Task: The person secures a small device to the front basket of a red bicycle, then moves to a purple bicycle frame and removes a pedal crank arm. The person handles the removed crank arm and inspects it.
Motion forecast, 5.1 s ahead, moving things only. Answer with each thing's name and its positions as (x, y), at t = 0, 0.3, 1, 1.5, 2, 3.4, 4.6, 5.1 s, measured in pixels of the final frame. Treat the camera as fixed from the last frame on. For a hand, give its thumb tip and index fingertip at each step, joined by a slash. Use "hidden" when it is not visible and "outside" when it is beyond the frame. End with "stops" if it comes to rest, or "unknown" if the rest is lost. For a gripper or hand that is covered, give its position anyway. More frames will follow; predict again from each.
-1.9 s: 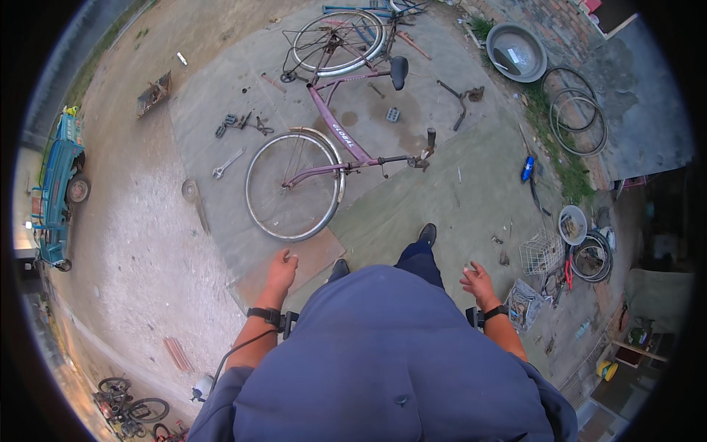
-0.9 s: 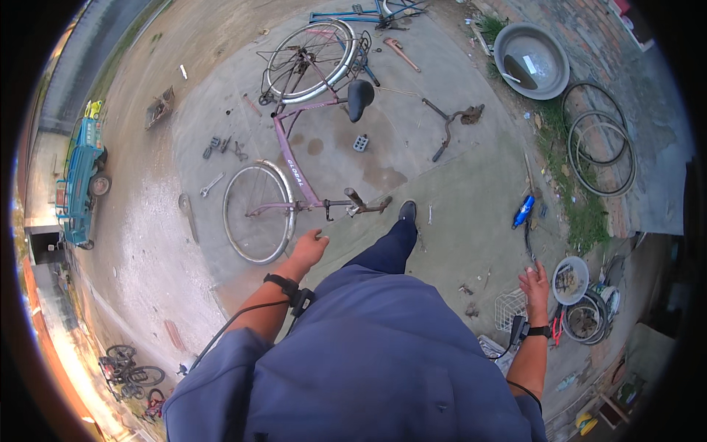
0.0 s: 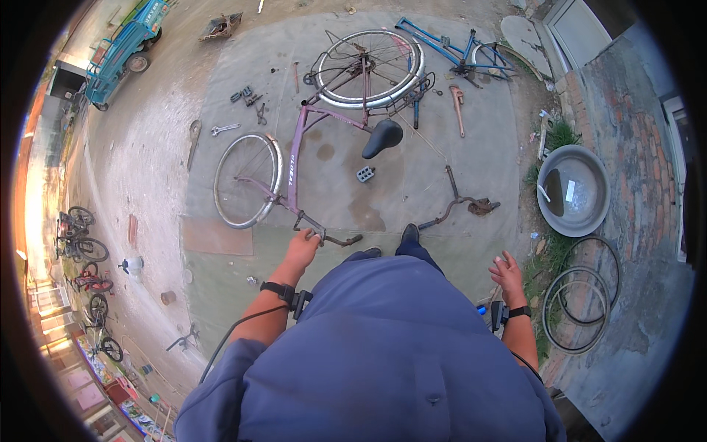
purple bicycle: (298, 133) (298, 133) (298, 133) (298, 133) (298, 133) (312, 129) (306, 112) (309, 110)
left hand: (318, 236)/(311, 230) (326, 234)/(317, 230) (302, 184)/(297, 187) (295, 173)/(292, 186) (287, 152)/(293, 163) (295, 189)/(301, 188) (272, 171)/(278, 168) (273, 166)/(278, 165)
right hand: (497, 259)/(503, 252) (511, 224)/(514, 219) (466, 119)/(471, 119) (412, 57)/(415, 58) (355, 61)/(362, 65) (351, 81)/(352, 83) (338, 66)/(336, 67) (348, 67)/(344, 68)

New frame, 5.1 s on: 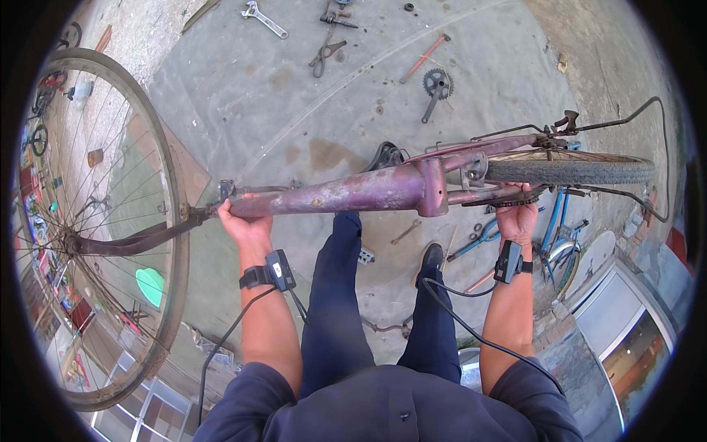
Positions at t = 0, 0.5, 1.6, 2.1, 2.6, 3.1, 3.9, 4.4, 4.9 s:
purple bicycle: (389, 188) (400, 198) (394, 172) (395, 169) (394, 226) (409, 229) (399, 235) (405, 232) (387, 225)
left hand: (227, 201)/(239, 197) (224, 185)/(238, 182) (228, 169)/(242, 169) (164, 266)/(152, 259) (76, 384)/(76, 378) (89, 397)/(95, 392) (171, 441)/(183, 437) (171, 438)/(182, 429) (165, 434)/(177, 423)
right hand: (528, 189)/(524, 182) (532, 210)/(525, 196) (530, 201)/(524, 192) (530, 203)/(523, 193) (523, 196)/(514, 187) (520, 193)/(513, 187) (491, 196)/(484, 197) (502, 195)/(490, 191) (482, 207)/(479, 205)

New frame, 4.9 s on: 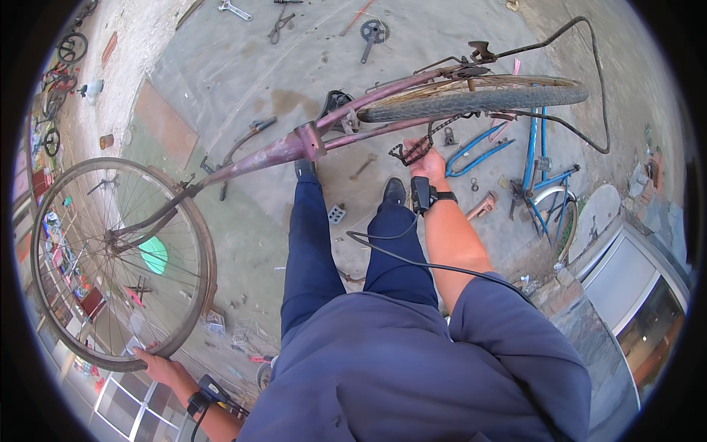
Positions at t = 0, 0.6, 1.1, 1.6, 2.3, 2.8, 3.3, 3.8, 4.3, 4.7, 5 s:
purple bicycle: (285, 150) (289, 152) (290, 150) (284, 148) (275, 156) (275, 158) (276, 164) (265, 179) (362, 73) stops
left hand: (133, 348)/(147, 343) (138, 353)/(147, 350) (142, 351)/(156, 348) (134, 349)/(142, 348) (118, 339)/(129, 338) (119, 338)/(130, 333) (137, 315)/(142, 311) (136, 313)/(142, 297) (182, 372)/(186, 339) (228, 362)/(239, 347) (229, 356)/(239, 348)
right hand: (423, 140)/(420, 139) (416, 131)/(415, 129) (422, 131)/(418, 128) (396, 122)/(389, 123) (400, 117)/(393, 120) (401, 118)/(396, 121) (441, 135)/(434, 135) (497, 184)/(491, 181) (362, 226)/(368, 214) (229, 291)/(232, 276) (191, 287)/(197, 276)

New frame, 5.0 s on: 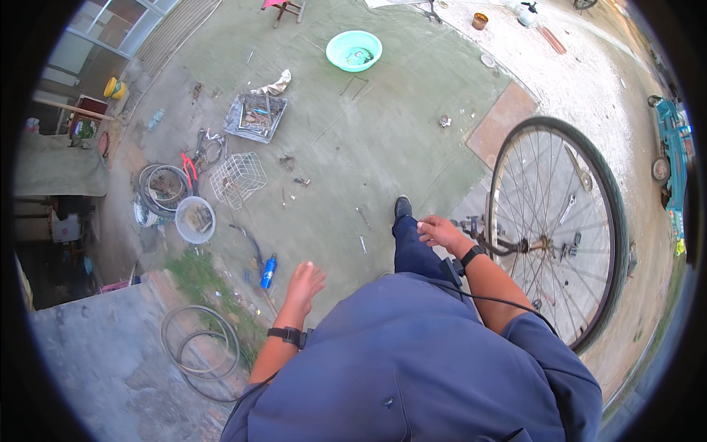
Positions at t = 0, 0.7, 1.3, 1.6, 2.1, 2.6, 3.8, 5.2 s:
pink woven folding stool: (283, 6) (283, 6) (283, 6) (283, 6) (283, 6) (282, 2) outside (541, 44)
small black device: hidden outside outside outside outside outside outside (504, 59)
left hand: (308, 263)/(309, 263) (257, 167)/(253, 178) (232, 57)/(231, 67) (229, 33)/(227, 43) (261, 4)/(255, 11) (270, 11)/(269, 16) outside (533, 10)/(532, 9)
right hand: (418, 225)/(419, 222) (382, 94)/(385, 99) (357, 30)/(362, 39) outside/(338, 6) (334, 8)/(339, 16) (303, 19)/(304, 27) outside (497, 62)/(509, 76)

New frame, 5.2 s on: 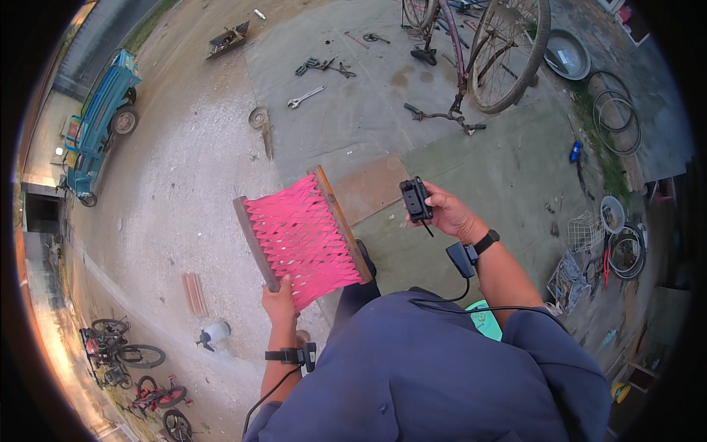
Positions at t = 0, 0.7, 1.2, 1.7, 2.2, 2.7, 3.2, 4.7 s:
pink woven folding stool: (302, 239) (254, 141) (271, 85) (283, 54) (293, 46) (324, 63) (380, 77) hidden
small black device: (415, 200) (437, 116) (430, 72) (427, 40) (430, 26) (412, 32) (416, 43) (385, 29)
left hand: (286, 278)/(284, 282) (232, 144)/(223, 151) (251, 78)/(241, 81) (271, 42)/(264, 42) (297, 38)/(291, 40) (334, 58)/(330, 64) (361, 72)/(359, 78) (328, 87)/(327, 92)
right hand: (427, 198)/(408, 188) (443, 106)/(433, 118) (438, 66)/(429, 76) (433, 31)/(425, 41) (432, 18)/(426, 25) (412, 22)/(407, 29) (415, 33)/(411, 41) (396, 29)/(392, 34)

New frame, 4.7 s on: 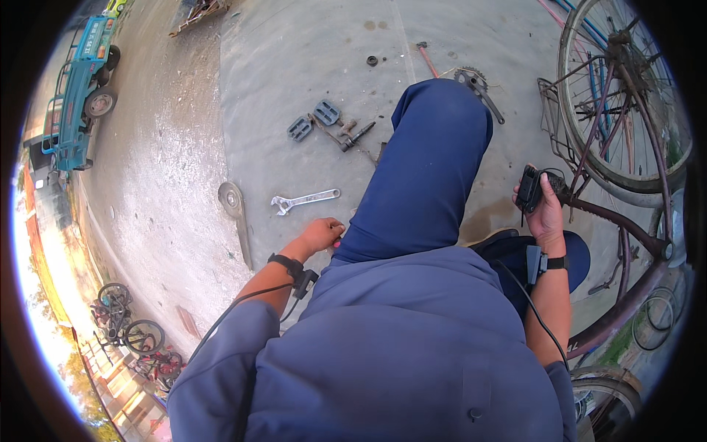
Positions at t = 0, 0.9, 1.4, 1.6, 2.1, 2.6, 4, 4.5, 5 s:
small black device: (528, 190) (514, 205) (507, 203) (505, 204) (499, 206) stops
right hand: (546, 173)/(529, 168) (523, 193)/(518, 189) (511, 199)/(508, 190) (510, 199)/(507, 191) (509, 197)/(500, 200) (510, 195)/(501, 207) (496, 209)/(500, 195) stops

